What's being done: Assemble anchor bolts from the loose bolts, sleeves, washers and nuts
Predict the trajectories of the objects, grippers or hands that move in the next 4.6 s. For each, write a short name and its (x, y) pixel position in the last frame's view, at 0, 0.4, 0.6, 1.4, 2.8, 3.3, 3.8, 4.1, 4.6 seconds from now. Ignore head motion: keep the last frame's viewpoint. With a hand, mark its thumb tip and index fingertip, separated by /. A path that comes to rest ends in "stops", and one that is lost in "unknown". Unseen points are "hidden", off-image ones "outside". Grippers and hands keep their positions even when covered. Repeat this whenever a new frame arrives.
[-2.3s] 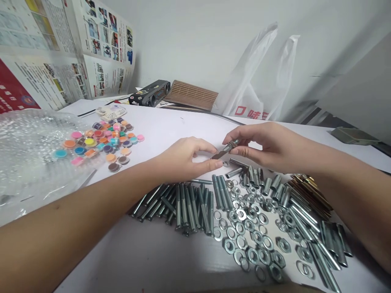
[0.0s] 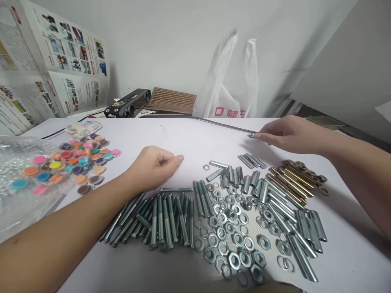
silver threaded bolt: hidden hidden hidden hidden hidden (192, 186) (191, 155) (192, 160) (194, 164)
silver metal sleeve: hidden hidden hidden hidden (208, 159) (204, 162) (205, 149) (196, 146) (194, 152)
left hand: (185, 158)/(159, 172) (185, 160)/(160, 173) (186, 157)/(164, 175) (183, 149)/(183, 150) (204, 194)/(188, 196) (196, 189)/(182, 196) (193, 161)/(190, 163) (194, 167)/(192, 166) (194, 172)/(192, 175)
right hand: (255, 136)/(264, 141) (270, 136)/(272, 139) (252, 140)/(262, 146) (216, 175)/(243, 176) (209, 166)/(215, 171) (206, 170)/(212, 176) (201, 149)/(210, 156) (194, 159)/(199, 157) (192, 163)/(195, 160)

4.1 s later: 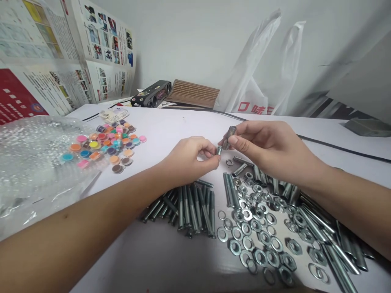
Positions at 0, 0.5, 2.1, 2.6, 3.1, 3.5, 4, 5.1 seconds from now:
silver metal sleeve: (229, 137) (226, 143) (217, 153) stops
left hand: (221, 158)/(217, 157) (219, 164)/(216, 167) (228, 158)/(221, 155) stops
right hand: (225, 149)/(229, 148) (223, 153)/(224, 151) (270, 214)/(278, 210) unknown

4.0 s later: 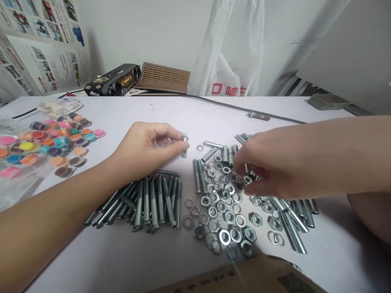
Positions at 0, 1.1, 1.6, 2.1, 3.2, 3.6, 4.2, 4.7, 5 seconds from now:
silver flat washer: hidden hidden hidden hidden (181, 149) (179, 145) (182, 142) (182, 144) (177, 140)

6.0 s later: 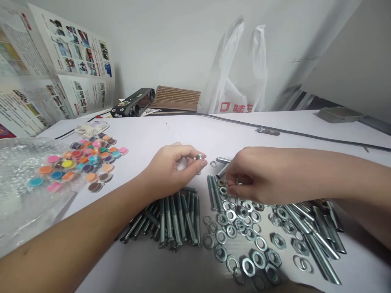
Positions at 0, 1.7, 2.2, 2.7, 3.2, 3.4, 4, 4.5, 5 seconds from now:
silver spring washer: (227, 186) (201, 159) (202, 159) (201, 161) hidden hidden hidden hidden hidden
silver hex nut: hidden hidden hidden (230, 180) (200, 159) stops
left hand: (207, 162)/(204, 161) (214, 166)/(203, 164) (214, 167)/(203, 163) (212, 169)/(202, 165) (210, 167)/(196, 171) (207, 168)/(191, 173) (205, 169)/(193, 172) (210, 170)/(195, 173) (212, 170)/(201, 168)
right hand: (242, 189)/(259, 190) (220, 151)/(233, 159) unknown

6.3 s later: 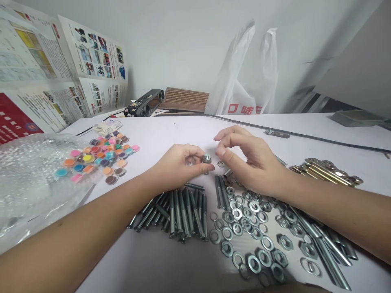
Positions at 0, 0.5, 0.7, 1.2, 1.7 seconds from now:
silver threaded bolt: (206, 159) (207, 159) (210, 159) (259, 123) hidden
silver metal sleeve: (203, 160) (230, 143) (239, 138) (259, 125) hidden
left hand: (217, 167)/(205, 168) (214, 167)/(202, 170) (216, 166)/(207, 171) (209, 153)/(208, 155) (206, 161)/(187, 170)
right hand: (218, 154)/(217, 157) (212, 160)/(212, 156) (218, 162)/(220, 163) (260, 111)/(266, 116) (248, 123)/(252, 123)

